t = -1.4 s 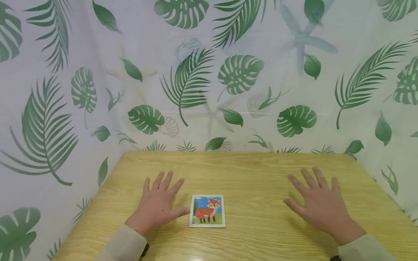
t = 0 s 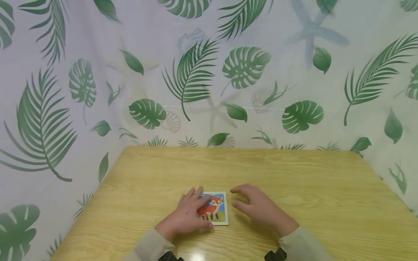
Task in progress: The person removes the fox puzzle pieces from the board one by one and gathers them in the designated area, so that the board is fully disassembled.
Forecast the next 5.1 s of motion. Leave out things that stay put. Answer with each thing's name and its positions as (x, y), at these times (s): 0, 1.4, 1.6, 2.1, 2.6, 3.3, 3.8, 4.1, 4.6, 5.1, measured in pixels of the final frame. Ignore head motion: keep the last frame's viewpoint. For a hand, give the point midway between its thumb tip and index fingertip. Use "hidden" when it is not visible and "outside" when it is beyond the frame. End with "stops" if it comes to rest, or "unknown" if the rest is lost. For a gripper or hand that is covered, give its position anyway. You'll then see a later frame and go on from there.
fox head puzzle piece: (218, 199) (217, 198) (217, 198) (217, 198) (217, 198) (217, 198) (218, 198) (218, 198) (232, 196) (251, 197)
right hand: (235, 190) (228, 193) (226, 194) (225, 193) (225, 191) (224, 191) (222, 189) (224, 188) (236, 186) (253, 186)

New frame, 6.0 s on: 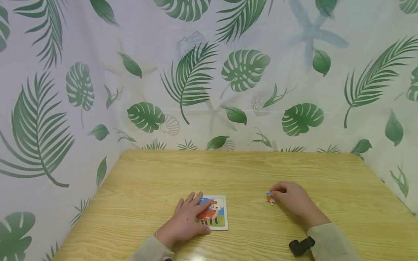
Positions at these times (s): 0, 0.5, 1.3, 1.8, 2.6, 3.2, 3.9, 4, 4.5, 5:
right hand: (271, 187) (274, 187) (274, 187) (272, 184) (248, 190) (227, 194) (218, 197) stops

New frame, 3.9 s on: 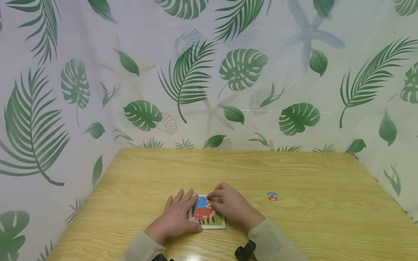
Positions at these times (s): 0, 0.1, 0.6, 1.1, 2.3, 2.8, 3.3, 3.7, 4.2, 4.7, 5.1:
blue puzzle piece with fox ear: (205, 201) (205, 201) (205, 200) (205, 199) (217, 196) (234, 195) (250, 196) (259, 193) (258, 195) stops
right hand: (215, 196) (215, 196) (214, 196) (214, 193) (225, 187) (241, 186) (255, 186) (263, 185) (261, 187) (259, 186) (258, 186)

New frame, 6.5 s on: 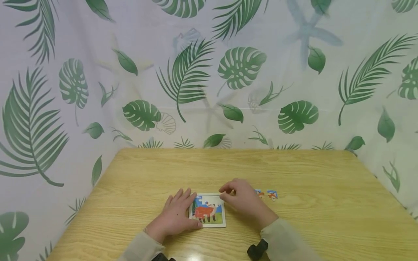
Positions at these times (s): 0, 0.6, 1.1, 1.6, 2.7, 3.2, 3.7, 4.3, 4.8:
sky and treetop puzzle piece: (198, 199) (198, 199) (198, 199) (197, 200) (197, 200) (198, 199) (199, 198) (213, 195) (227, 192)
right hand: (226, 188) (213, 191) (207, 194) (207, 194) (205, 194) (205, 192) (206, 189) (219, 184) (232, 184)

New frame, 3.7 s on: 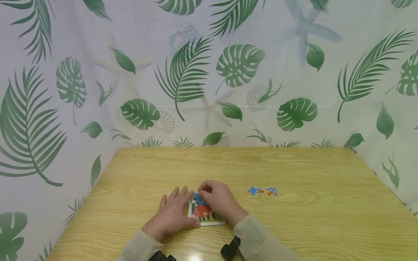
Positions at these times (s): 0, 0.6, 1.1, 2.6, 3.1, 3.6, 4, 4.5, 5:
sky and treetop puzzle piece: (199, 196) (213, 193) (227, 191) (241, 192) stops
right hand: (206, 187) (219, 183) (231, 182) (244, 183) (244, 182) (242, 176) (232, 182) (221, 196) (221, 199)

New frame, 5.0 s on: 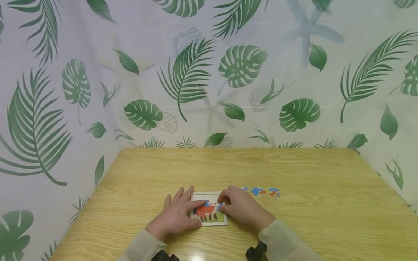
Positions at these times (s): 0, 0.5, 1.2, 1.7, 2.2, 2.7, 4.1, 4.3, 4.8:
fox chest puzzle piece: (217, 207) (218, 207) (216, 206) (221, 202) (240, 200) (258, 201) (276, 205) stops
right hand: (224, 199) (224, 199) (224, 197) (228, 193) (246, 191) (261, 192) (276, 195) stops

